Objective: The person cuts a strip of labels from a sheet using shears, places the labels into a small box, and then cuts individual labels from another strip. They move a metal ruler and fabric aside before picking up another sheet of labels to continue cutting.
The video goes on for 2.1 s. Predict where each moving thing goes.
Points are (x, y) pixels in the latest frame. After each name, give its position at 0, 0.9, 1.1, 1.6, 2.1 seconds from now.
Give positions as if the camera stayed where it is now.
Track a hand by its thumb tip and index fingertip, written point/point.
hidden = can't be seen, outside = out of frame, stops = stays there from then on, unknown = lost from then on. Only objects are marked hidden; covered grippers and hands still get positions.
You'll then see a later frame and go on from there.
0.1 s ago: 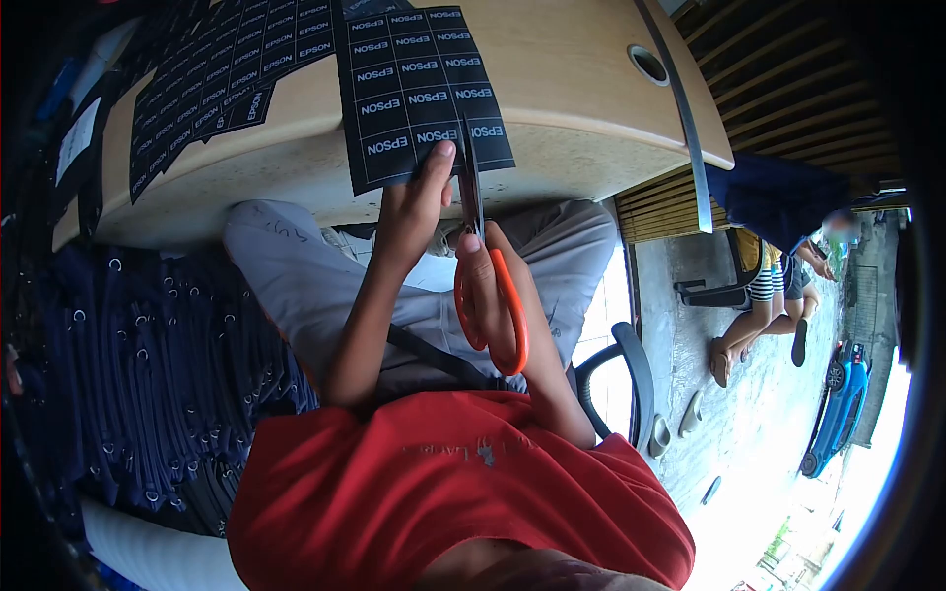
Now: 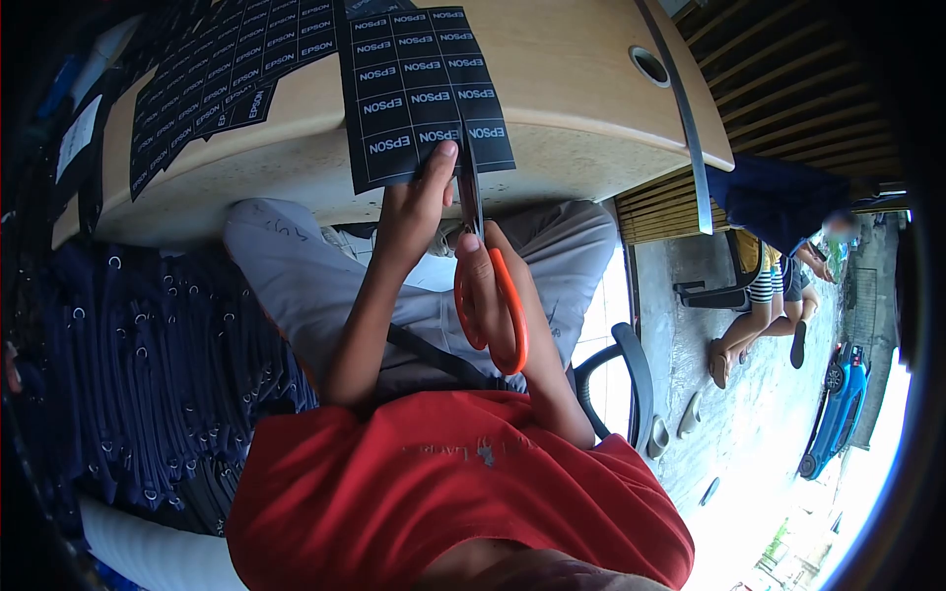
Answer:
black EPSON label sheet: (423, 93) (428, 96) (433, 98) (438, 100) (440, 101)
orange-handled shears: (480, 244) (482, 231) (485, 229) stops
left hand: (445, 141)/(460, 148) (453, 151)/(470, 154) (455, 154)/(470, 157) (463, 152)/(468, 171) (465, 153)/(470, 174)
right hand: (470, 236)/(473, 261) (473, 223)/(473, 252) (475, 221)/(474, 248) (479, 212)/(466, 208) (481, 211)/(471, 201)

